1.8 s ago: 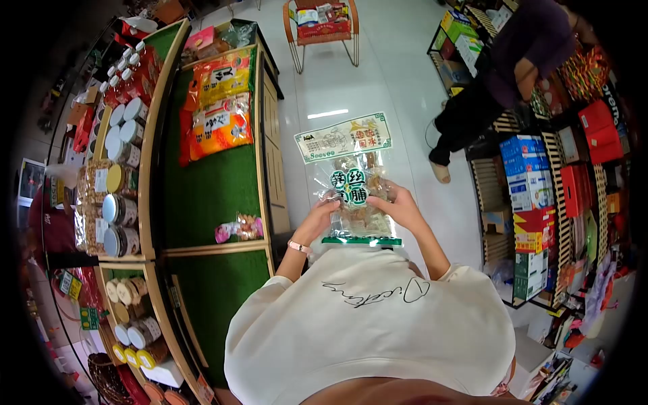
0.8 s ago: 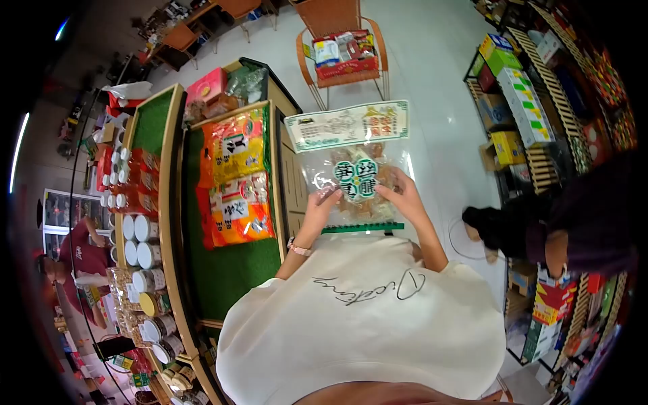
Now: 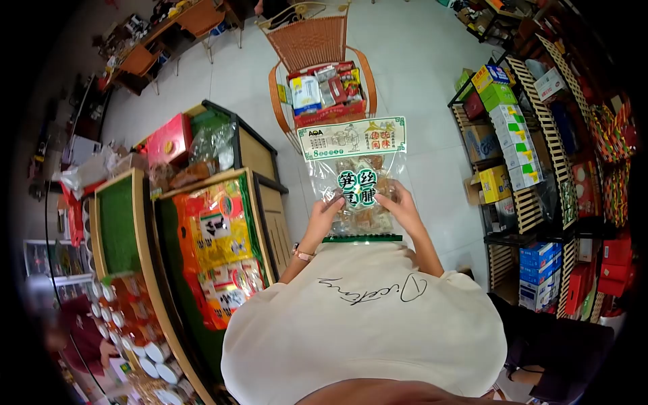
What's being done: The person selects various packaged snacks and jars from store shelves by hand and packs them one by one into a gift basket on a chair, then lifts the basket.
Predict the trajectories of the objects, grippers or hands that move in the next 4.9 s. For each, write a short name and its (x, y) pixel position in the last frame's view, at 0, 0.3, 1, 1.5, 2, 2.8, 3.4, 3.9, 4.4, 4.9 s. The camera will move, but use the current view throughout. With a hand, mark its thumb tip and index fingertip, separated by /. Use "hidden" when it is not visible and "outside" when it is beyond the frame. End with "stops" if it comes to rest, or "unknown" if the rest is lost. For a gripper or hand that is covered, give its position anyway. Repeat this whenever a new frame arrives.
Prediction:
clear snack bag with green label: (357, 180) (319, 115) (299, 72) (305, 87) (310, 89) (310, 89) hidden hidden hidden hidden
left hand: (342, 200)/(345, 195) (305, 130)/(309, 129) (289, 77)/(291, 79) (296, 87)/(297, 89) (295, 95)/(295, 98) (342, 201)/(342, 204) (391, 225)/(393, 226) (391, 262)/(397, 258) (401, 290)/(400, 287) (401, 328)/(402, 325)
right hand: (377, 197)/(380, 185) (336, 119)/(343, 113) (311, 63)/(315, 66) (312, 81)/(317, 86) (331, 85)/(332, 89) (310, 127)/(312, 129) (328, 148)/(330, 147) (291, 277)/(293, 274) (308, 286)/(307, 282) (323, 343)/(321, 339)

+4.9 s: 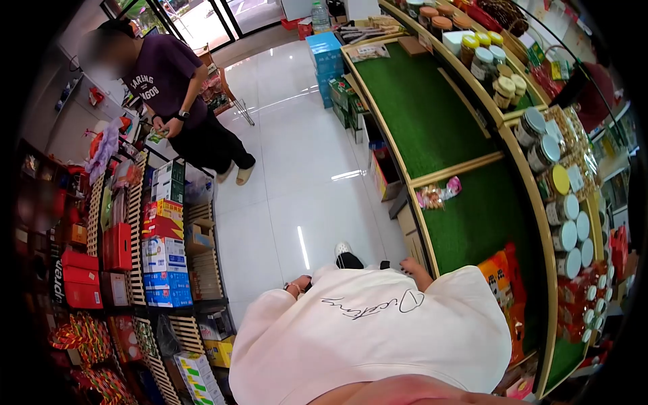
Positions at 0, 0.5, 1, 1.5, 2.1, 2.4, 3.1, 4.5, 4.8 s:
clear pouch of biscuit sticks with white label: (367, 53) (367, 53) (367, 53) (367, 53) (367, 53) (367, 53) (367, 53) (367, 42) (353, 29)
left hand: (316, 282)/(314, 282) (308, 240)/(308, 241) (308, 187)/(307, 190) (304, 135)/(305, 140) (279, 117)/(281, 120) (276, 101)/(277, 104) (285, 89)/(285, 93) (338, 45)/(339, 48) (335, 40)/(339, 44)
right hand: (399, 263)/(400, 263) (374, 216)/(376, 219) (387, 186)/(390, 190) (372, 136)/(372, 139) (356, 117)/(358, 121) (321, 84)/(323, 87) (344, 92)/(346, 95) (358, 43)/(365, 46) (347, 31)/(350, 31)

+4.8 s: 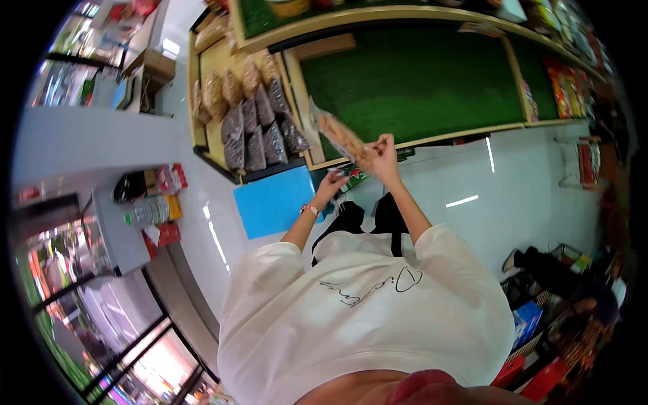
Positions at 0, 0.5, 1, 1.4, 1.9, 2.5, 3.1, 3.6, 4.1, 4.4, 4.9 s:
clear pouch of biscuit sticks with white label: (340, 136) (481, 168) (570, 274) (554, 274) (579, 237) (594, 197) (609, 196) (609, 189) (619, 177) stops
left hand: (346, 179)/(342, 172) (460, 218)/(461, 192) (548, 296)/(565, 266) (549, 281)/(559, 263) (578, 235)/(583, 224) (595, 193)/(596, 186) (611, 193)/(611, 189) (611, 186)/(609, 182) (620, 172)/(619, 171) stops
right hand: (367, 148)/(377, 142) (510, 239)/(518, 227) (554, 329)/(562, 293) (550, 292)/(555, 276) (582, 250)/(580, 242) (600, 208)/(595, 203) (613, 205)/(609, 201) (613, 196)/(609, 192) (622, 183)/(619, 180) stops

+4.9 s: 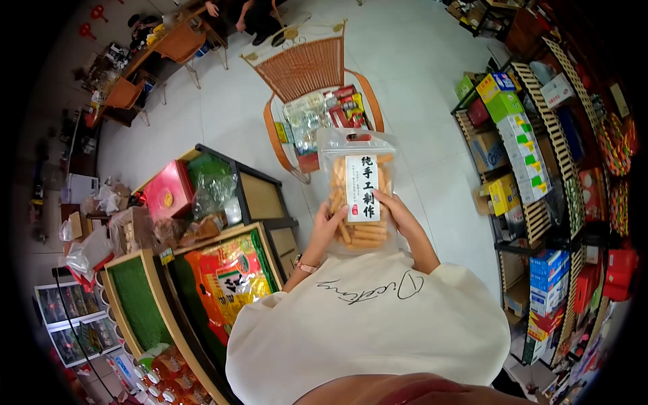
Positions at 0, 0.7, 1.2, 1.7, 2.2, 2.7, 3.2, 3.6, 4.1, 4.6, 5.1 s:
clear pouch of biscuit sticks with white label: (358, 190) (346, 131) (337, 100) (339, 105) (342, 103) stops
left hand: (346, 207)/(343, 203) (340, 134)/(337, 135) (331, 103)/(331, 106) (302, 115)/(303, 115) (261, 108)/(266, 117) stops
right hand: (376, 192)/(369, 193) (355, 125)/(370, 129) (345, 100)/(361, 98) (348, 105)/(359, 98) (362, 72)/(368, 82) (360, 71)/(363, 80) stops

